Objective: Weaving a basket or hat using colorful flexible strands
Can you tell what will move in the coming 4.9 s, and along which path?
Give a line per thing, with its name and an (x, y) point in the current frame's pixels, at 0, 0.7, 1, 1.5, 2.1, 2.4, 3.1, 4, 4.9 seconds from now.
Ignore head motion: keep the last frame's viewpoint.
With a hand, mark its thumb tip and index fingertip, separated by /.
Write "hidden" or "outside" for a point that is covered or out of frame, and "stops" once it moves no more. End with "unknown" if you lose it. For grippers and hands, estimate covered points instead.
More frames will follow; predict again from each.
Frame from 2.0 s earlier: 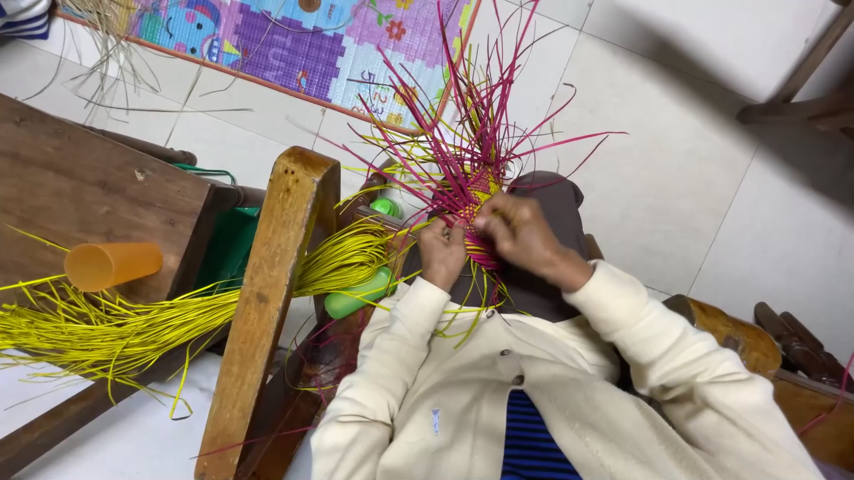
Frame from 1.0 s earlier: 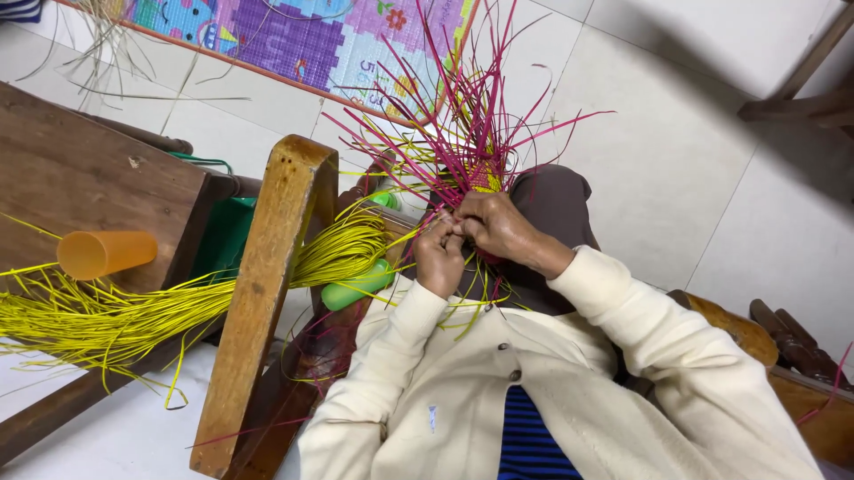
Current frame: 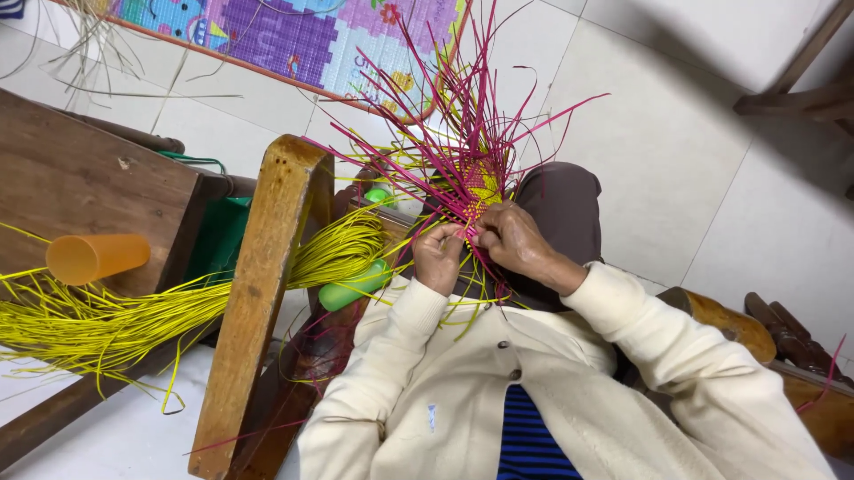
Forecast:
left hand: (461, 233)/(464, 228) (461, 230)/(471, 235) (459, 228)/(466, 231) (452, 227)/(451, 227) (456, 222)/(463, 223) (453, 226)/(463, 229) (458, 217)/(459, 217) (460, 218)/(453, 211) (446, 230)/(452, 225)
right hand: (478, 238)/(479, 239) (463, 231)/(466, 217) (472, 232)/(468, 235) (466, 212)/(466, 214) (484, 224)/(485, 218) (486, 227)/(487, 233) (462, 213)/(462, 209) (469, 214)/(458, 208) (475, 222)/(468, 217)

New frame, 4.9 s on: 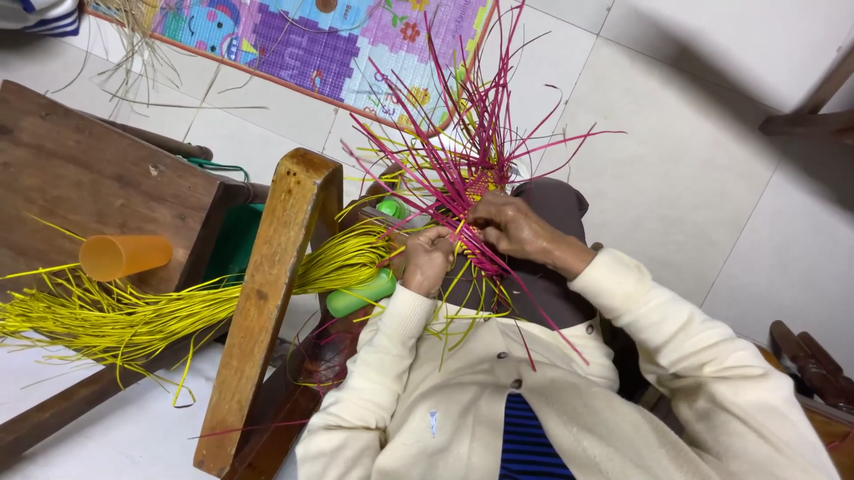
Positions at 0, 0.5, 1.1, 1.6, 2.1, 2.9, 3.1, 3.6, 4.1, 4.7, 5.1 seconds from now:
left hand: (452, 238)/(457, 233) (451, 243)/(458, 232) (457, 236)/(459, 230) (453, 232)/(461, 223) (456, 234)/(458, 228) (458, 225)/(458, 220) (460, 226)/(460, 223) (463, 222)/(470, 214) (453, 229)/(455, 228) (449, 233)/(461, 229) (457, 237)/(463, 230)
right hand: (477, 231)/(470, 226) (464, 211)/(462, 213) (467, 250)/(467, 248) (458, 218)/(457, 212) (449, 222)/(454, 221) (460, 205)/(454, 203) (463, 214)/(466, 215) (471, 217)/(471, 218) (457, 226)/(453, 224) (446, 221)/(450, 223) (473, 233)/(464, 241)

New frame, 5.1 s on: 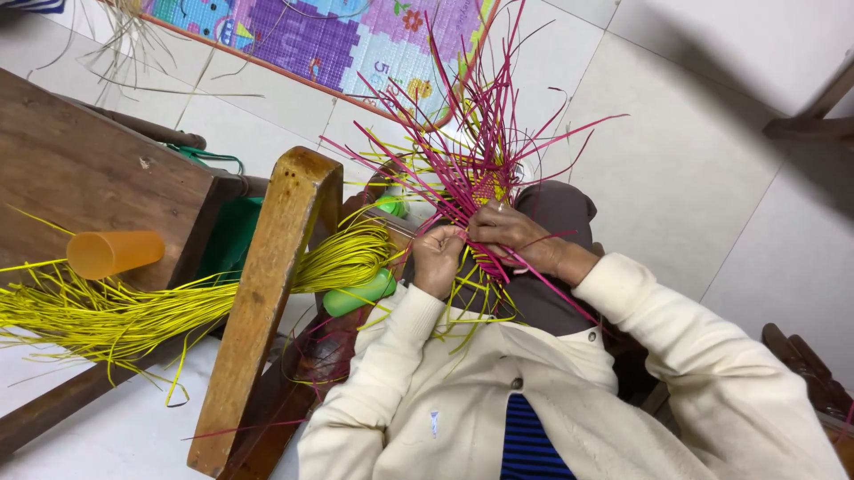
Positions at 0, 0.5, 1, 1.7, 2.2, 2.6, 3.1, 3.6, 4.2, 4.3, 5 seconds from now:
left hand: (460, 240)/(467, 233) (444, 247)/(457, 236) (460, 240)/(466, 235) (459, 241)/(466, 235) (463, 236)/(472, 235) (459, 236)/(468, 230) (456, 233)/(463, 230) (468, 229)/(472, 221) (466, 227)/(469, 226) (466, 225)/(468, 222) (470, 220)/(475, 218)
right hand: (480, 242)/(470, 249) (477, 249)/(464, 242) (477, 237)/(466, 241) (470, 252)/(481, 254) (470, 227)/(461, 230) (468, 232)/(464, 227) (466, 234)/(467, 239) (473, 214)/(466, 210) (473, 202)/(470, 203) (475, 207)/(475, 204) (478, 201)/(472, 193)

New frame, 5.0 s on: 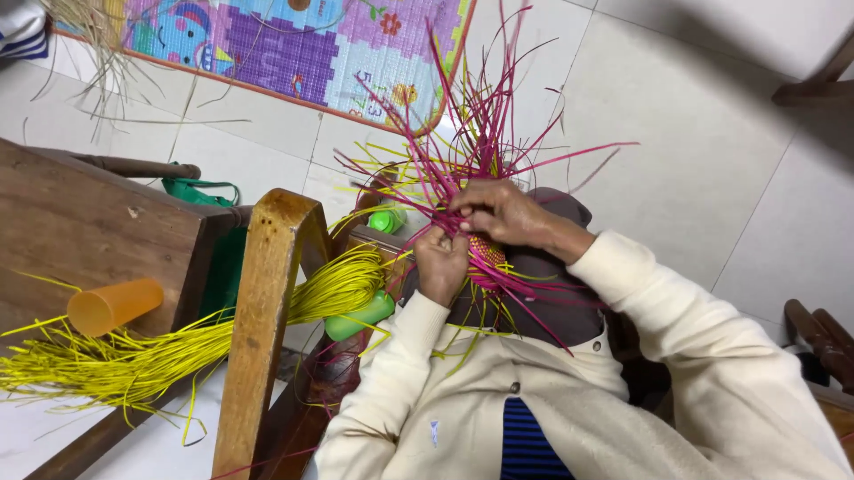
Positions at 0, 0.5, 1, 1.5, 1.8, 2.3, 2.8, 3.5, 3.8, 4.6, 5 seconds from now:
pink and yellow partly woven basket: (482, 221) (480, 213) (476, 213) (480, 211) (480, 213) (479, 230) (472, 229) (468, 233) (471, 236) stops
left hand: (460, 234)/(465, 232) (462, 232)/(467, 228) (459, 233)/(462, 244) (468, 228)/(464, 230) (466, 227)/(464, 230) (472, 244)/(471, 250) (455, 247)/(456, 243) (445, 260)/(451, 260) (442, 255)/(450, 253) (447, 261)/(453, 256) (443, 268)/(444, 258)
right hand: (461, 222)/(454, 216) (467, 224)/(467, 226) (482, 223)/(485, 218) (482, 219)/(481, 218) (477, 217)/(469, 214) (474, 242)/(465, 232) (463, 246)/(461, 239) (460, 249)/(458, 247) (447, 243)/(450, 245) (464, 281)/(459, 278) (474, 295)/(457, 286)

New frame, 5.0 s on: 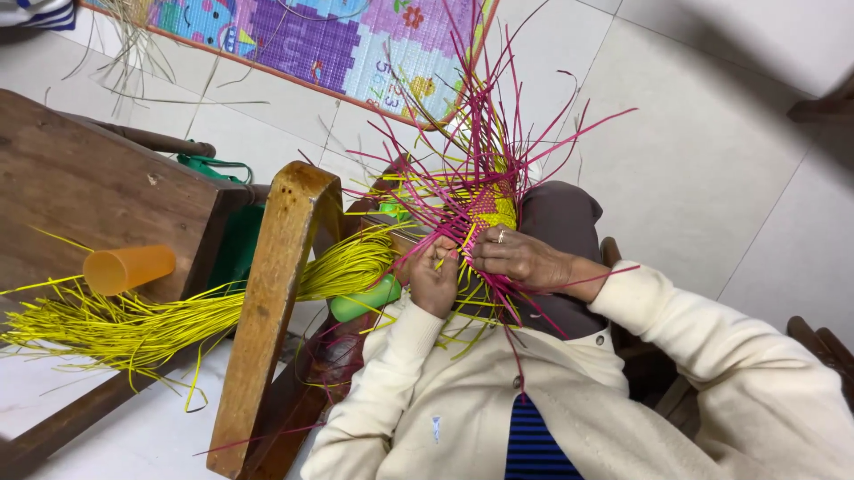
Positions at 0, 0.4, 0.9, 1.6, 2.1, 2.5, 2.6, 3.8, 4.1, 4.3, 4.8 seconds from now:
left hand: (452, 254)/(454, 244) (464, 253)/(466, 251) (465, 252)/(468, 247) (460, 251)/(467, 249) (459, 248)/(466, 245) (459, 248)/(465, 243) (462, 245)/(466, 240) (465, 244)/(472, 249) (463, 244)/(466, 240) (463, 242)/(469, 243) (469, 235)/(471, 235)
right hand: (484, 277)/(467, 268) (487, 274)/(471, 265) (478, 244)/(467, 245) (471, 229)/(475, 233) (474, 265)/(484, 264) (488, 239)/(475, 223) (476, 244)/(463, 238) (479, 240)/(476, 233) (466, 218)/(465, 214) (478, 241)/(476, 240) (478, 222)/(475, 226)

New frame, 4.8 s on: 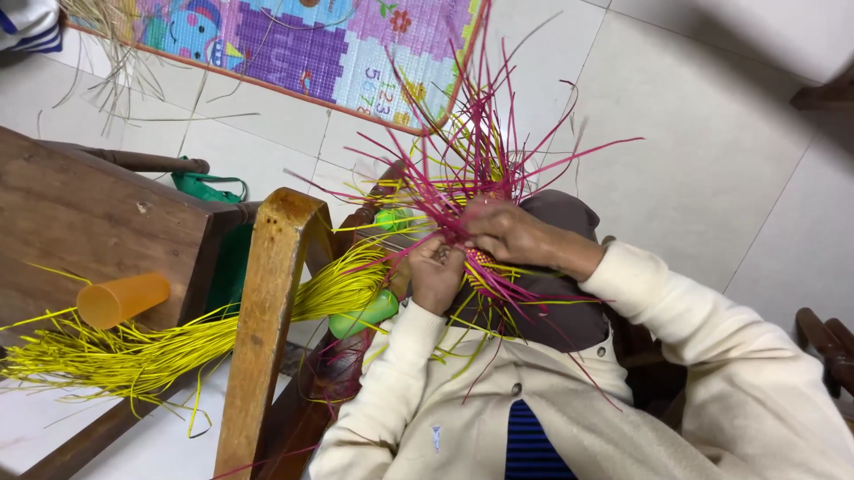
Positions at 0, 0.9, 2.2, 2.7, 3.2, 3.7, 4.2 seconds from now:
left hand: (462, 247)/(465, 248) (468, 241)/(466, 249) (465, 233)/(469, 233) (465, 234)/(469, 240) (458, 242)/(465, 242) (461, 232)/(464, 238) (436, 221)/(437, 225)
right hand: (469, 240)/(466, 243) (474, 228)/(469, 233) (488, 241)/(470, 212) (502, 249)/(510, 248) (458, 208)/(434, 224) (485, 278)/(482, 287) (470, 306)/(478, 300)

